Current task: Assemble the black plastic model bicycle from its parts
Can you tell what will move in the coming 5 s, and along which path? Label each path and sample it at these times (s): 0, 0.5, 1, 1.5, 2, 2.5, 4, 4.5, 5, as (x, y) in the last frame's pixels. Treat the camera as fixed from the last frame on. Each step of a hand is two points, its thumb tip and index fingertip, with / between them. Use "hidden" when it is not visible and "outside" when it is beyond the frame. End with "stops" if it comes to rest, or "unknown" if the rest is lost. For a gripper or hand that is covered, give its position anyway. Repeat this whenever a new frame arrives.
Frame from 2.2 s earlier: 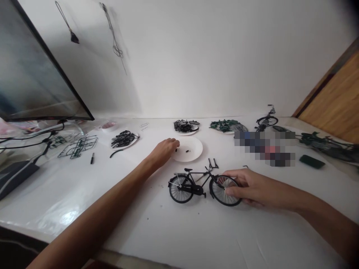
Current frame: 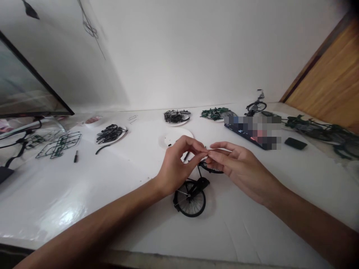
left hand: (206, 155)/(202, 151) (206, 153)/(206, 151) (210, 160)/(205, 152) (207, 159)/(205, 152) (207, 157)/(207, 155) (193, 154)/(196, 152) (185, 152)/(186, 153) (210, 175)/(214, 170) (212, 173)/(211, 168)
right hand: (211, 150)/(210, 148) (211, 150)/(212, 150) (209, 154)/(215, 157) (211, 154)/(216, 155) (210, 153)/(219, 154) (210, 153)/(220, 152) (206, 192)/(207, 200) (213, 168)/(238, 168) (209, 163)/(216, 161)

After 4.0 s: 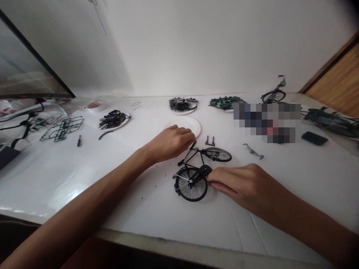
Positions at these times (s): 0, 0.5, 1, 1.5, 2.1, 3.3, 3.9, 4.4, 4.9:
black model bicycle: (199, 170) (199, 170) (199, 170) (199, 170) (199, 170) (199, 170) (206, 177) (226, 184) (232, 189)
left hand: (193, 142)/(193, 143) (224, 166)/(228, 160) (225, 164)/(224, 159) (225, 164)/(222, 159) (216, 153)/(229, 153) (194, 142)/(204, 144) (201, 152)/(206, 151) (218, 156)/(224, 148) (221, 157)/(227, 150)
right hand: (215, 183)/(215, 191) (227, 159)/(256, 161) (222, 154)/(228, 152) (223, 155)/(232, 154) (226, 147)/(230, 147) (227, 153)/(236, 151) (227, 155)/(231, 158) (236, 155)/(244, 161) (234, 157)/(241, 162)

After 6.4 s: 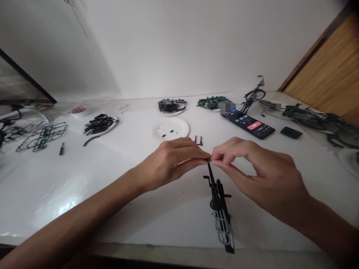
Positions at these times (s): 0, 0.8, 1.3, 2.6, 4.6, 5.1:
black model bicycle: (217, 196) (216, 193) (171, 173) (189, 180) (193, 190) (193, 187)
thin black-handled screwdriver: hidden hidden hidden (207, 163) hidden (206, 172)
left hand: (206, 164)/(216, 159) (204, 163)/(210, 157) (155, 154)/(163, 148) (180, 163)/(184, 155) (185, 171)/(193, 168) (182, 168)/(193, 169)
right hand: (220, 161)/(226, 167) (215, 154)/(216, 152) (206, 147)/(204, 146) (212, 167)/(199, 161) unknown

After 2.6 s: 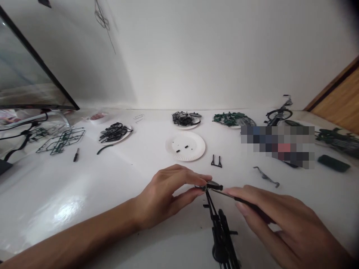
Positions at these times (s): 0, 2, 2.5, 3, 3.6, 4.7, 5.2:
black model bicycle: (218, 223) (228, 244) (227, 239) (230, 245) (226, 250) (231, 253) (235, 252)
thin black-handled screwdriver: (236, 198) hidden (237, 211) (243, 220) (234, 212) (230, 212) (228, 213)
left hand: (202, 194)/(208, 185) (213, 209)/(225, 209) (209, 205)/(226, 211) (214, 210)/(229, 219) (210, 207)/(223, 210) (213, 211)/(224, 213) (212, 210)/(225, 214)

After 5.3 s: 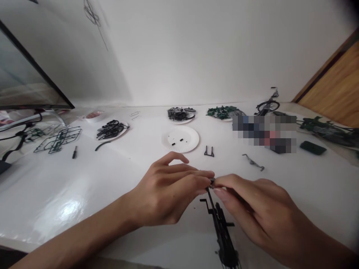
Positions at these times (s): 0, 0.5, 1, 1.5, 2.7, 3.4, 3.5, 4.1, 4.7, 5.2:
black model bicycle: (217, 217) (210, 213) (204, 206) (205, 209) (206, 220) (208, 228) (209, 228) (208, 220) (212, 218) (215, 223)
thin black-handled screwdriver: (215, 188) (229, 191) (234, 181) (218, 180) (217, 187) (217, 187) (217, 187) (217, 187) (224, 194) (222, 194)
left hand: (203, 188)/(212, 187) (198, 181)/(210, 176) (192, 177)/(202, 171) (194, 181)/(204, 173) (201, 185)/(208, 181) (203, 188)/(211, 184) (201, 187)/(211, 184) (197, 185)/(212, 185) (194, 189)/(213, 192) (197, 189)/(216, 194)
right hand: (219, 191)/(220, 200) (223, 186)/(227, 195) (226, 184)/(217, 176) (224, 189)/(213, 179) (228, 198)/(217, 196) unknown

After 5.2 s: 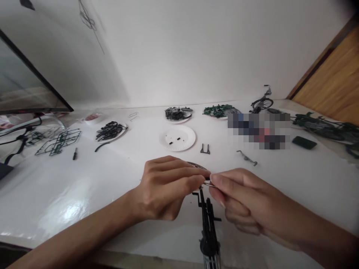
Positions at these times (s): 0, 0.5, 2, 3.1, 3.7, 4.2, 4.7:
black model bicycle: (206, 211) (206, 220) (176, 186) (193, 209) (195, 210) (204, 223) (210, 229)
thin black-handled screwdriver: (214, 186) (212, 188) hidden hidden (222, 164) stops
left hand: (191, 183)/(207, 186) (193, 185)/(209, 186) (162, 147)/(191, 161) (184, 175)/(193, 171) (185, 182)/(198, 180) (187, 190)/(196, 196) (194, 201)/(190, 203)
right hand: (211, 174)/(223, 203) (211, 176)/(222, 203) (210, 164)/(208, 166) (210, 164)/(195, 160) (200, 179)/(191, 176) (199, 182)/(188, 175) (196, 193)/(190, 178)

